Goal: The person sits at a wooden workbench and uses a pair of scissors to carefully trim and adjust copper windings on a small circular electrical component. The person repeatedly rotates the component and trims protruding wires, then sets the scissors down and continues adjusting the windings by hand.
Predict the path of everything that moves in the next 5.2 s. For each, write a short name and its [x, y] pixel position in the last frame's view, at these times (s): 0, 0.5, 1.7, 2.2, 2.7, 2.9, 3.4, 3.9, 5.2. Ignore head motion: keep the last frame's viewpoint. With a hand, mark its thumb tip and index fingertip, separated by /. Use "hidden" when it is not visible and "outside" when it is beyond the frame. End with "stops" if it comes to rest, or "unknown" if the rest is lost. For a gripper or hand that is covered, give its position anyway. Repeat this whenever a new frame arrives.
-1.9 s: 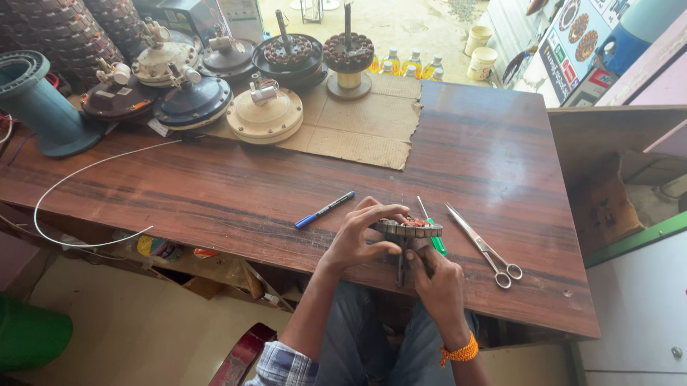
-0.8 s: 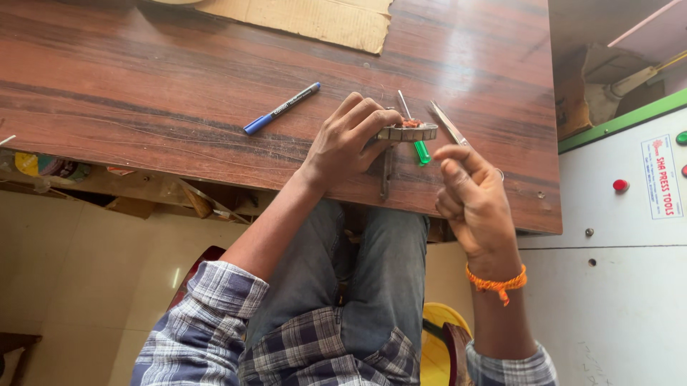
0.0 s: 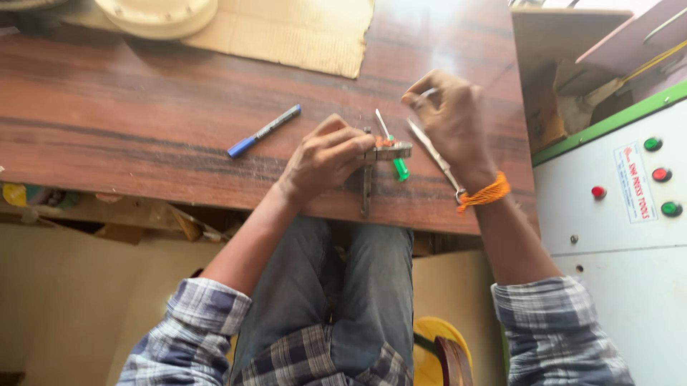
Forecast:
left hand: [365, 159]/[371, 142] [388, 120]/[383, 93] [374, 140]/[387, 132] [386, 163]/[397, 139] [368, 164]/[381, 140] [368, 165]/[380, 145] [374, 170]/[386, 146] [385, 138]/[389, 131] [371, 169]/[384, 143]
right hand: [406, 95]/[408, 93] [376, 93]/[377, 90] [383, 172]/[387, 168] [412, 185]/[410, 180] [413, 156]/[415, 155] [407, 151]/[409, 152] [401, 133]/[404, 131] [386, 122]/[395, 121] [408, 186]/[408, 181]

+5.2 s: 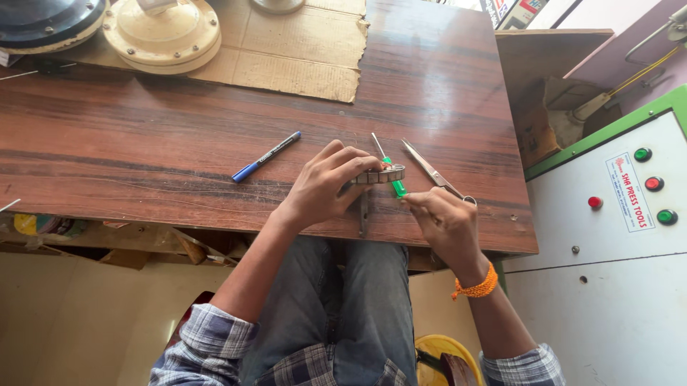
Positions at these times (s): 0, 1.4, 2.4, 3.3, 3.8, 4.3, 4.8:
left hand: [370, 187]/[381, 161] [386, 159]/[388, 143] [381, 165]/[385, 160] [385, 194]/[390, 162] [385, 191]/[389, 162] [371, 191]/[377, 168] [371, 197]/[376, 173]
right hand: [407, 202]/[407, 197] [381, 143]/[391, 140] [388, 191]/[383, 182] [420, 221]/[420, 214] [417, 225]/[409, 223] [416, 170]/[417, 172] [415, 164]/[417, 165]

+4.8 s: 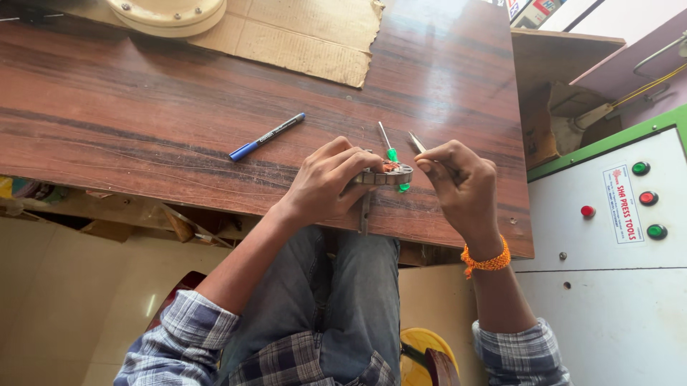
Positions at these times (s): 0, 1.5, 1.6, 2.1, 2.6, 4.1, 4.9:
round motor stator with copper windings and shaft: [375, 174] [376, 173] [376, 173] [377, 165] [378, 158] [379, 159] [371, 154]
left hand: [371, 189]/[379, 164] [379, 162]/[384, 154] [381, 185]/[378, 157] [380, 172]/[400, 154] [390, 170]/[392, 115] [395, 150]/[390, 144] [183, 142]/[190, 141]
right hand: [420, 158]/[422, 159] [374, 210]/[371, 206] [378, 216]/[374, 211] [427, 183]/[434, 183] [401, 130]/[410, 131] [387, 209]/[385, 206] [374, 200]/[377, 198]

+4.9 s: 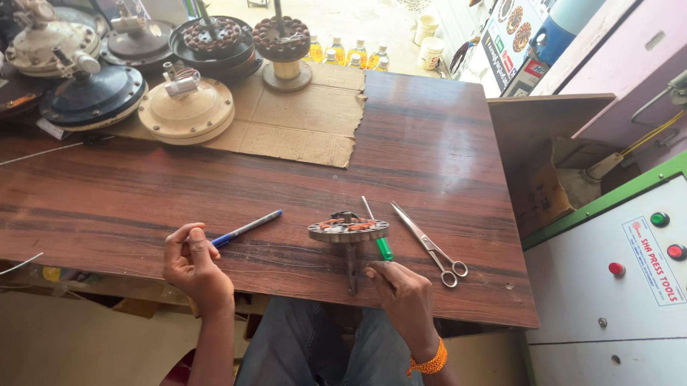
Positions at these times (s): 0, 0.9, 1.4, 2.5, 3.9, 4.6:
left hand: [196, 226]/[203, 226] [185, 199]/[218, 218] [194, 211]/[236, 221] [166, 234]/[221, 236] [349, 247]/[352, 206] [368, 245]/[368, 208]
right hand: [370, 268]/[374, 266] [357, 256]/[363, 263] [373, 249]/[380, 255] [373, 259]/[380, 252] [361, 253]/[368, 241] [375, 264]/[374, 262]

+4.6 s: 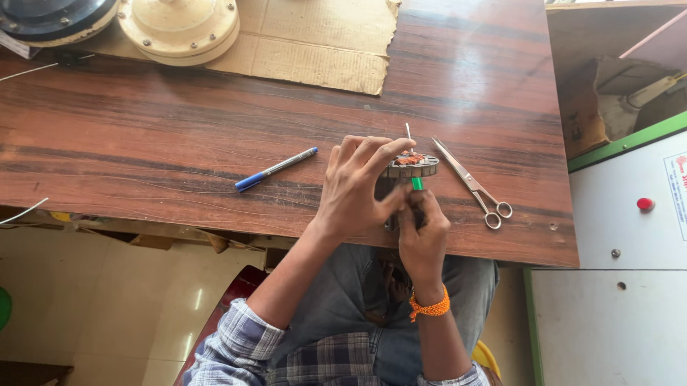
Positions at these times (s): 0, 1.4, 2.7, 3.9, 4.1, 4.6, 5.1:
left hand: [404, 185]/[408, 144] [398, 176]/[407, 153] [391, 182]/[408, 159] [387, 154]/[402, 150] [385, 151]/[407, 147] [390, 145]/[407, 146] [379, 141]/[398, 152]
right hand: [404, 203]/[402, 201] [423, 147]/[404, 124] [388, 105]/[388, 107] [419, 150]/[419, 148] [408, 175]/[409, 168] [399, 204]/[391, 199] [405, 206]/[402, 201]

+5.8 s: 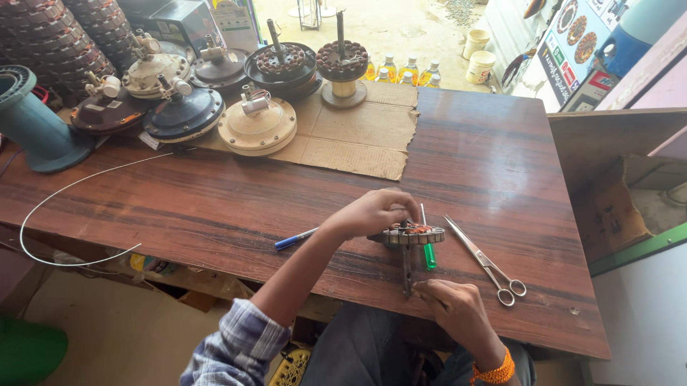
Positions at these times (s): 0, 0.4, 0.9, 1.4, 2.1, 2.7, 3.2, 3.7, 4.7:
round motor stator with copper windings and shaft: [406, 234] [408, 237] [413, 239] [412, 242] [417, 243] [416, 241] [414, 241] [415, 241] [408, 243]
left hand: [408, 216]/[416, 218] [395, 250]/[393, 228] [414, 251]/[416, 228] [411, 252]/[417, 229] [423, 229]/[419, 206] [414, 234]/[424, 228] [426, 261]/[433, 233] [417, 255]/[426, 229] [407, 232]/[420, 225]
right hand: [420, 293]/[417, 286] [426, 302]/[417, 296] [448, 294]/[442, 288] [475, 257]/[473, 253] [420, 196]/[418, 199] [422, 250]/[424, 247] [437, 288]/[433, 283] [444, 237]/[454, 237] [413, 242]/[416, 237]

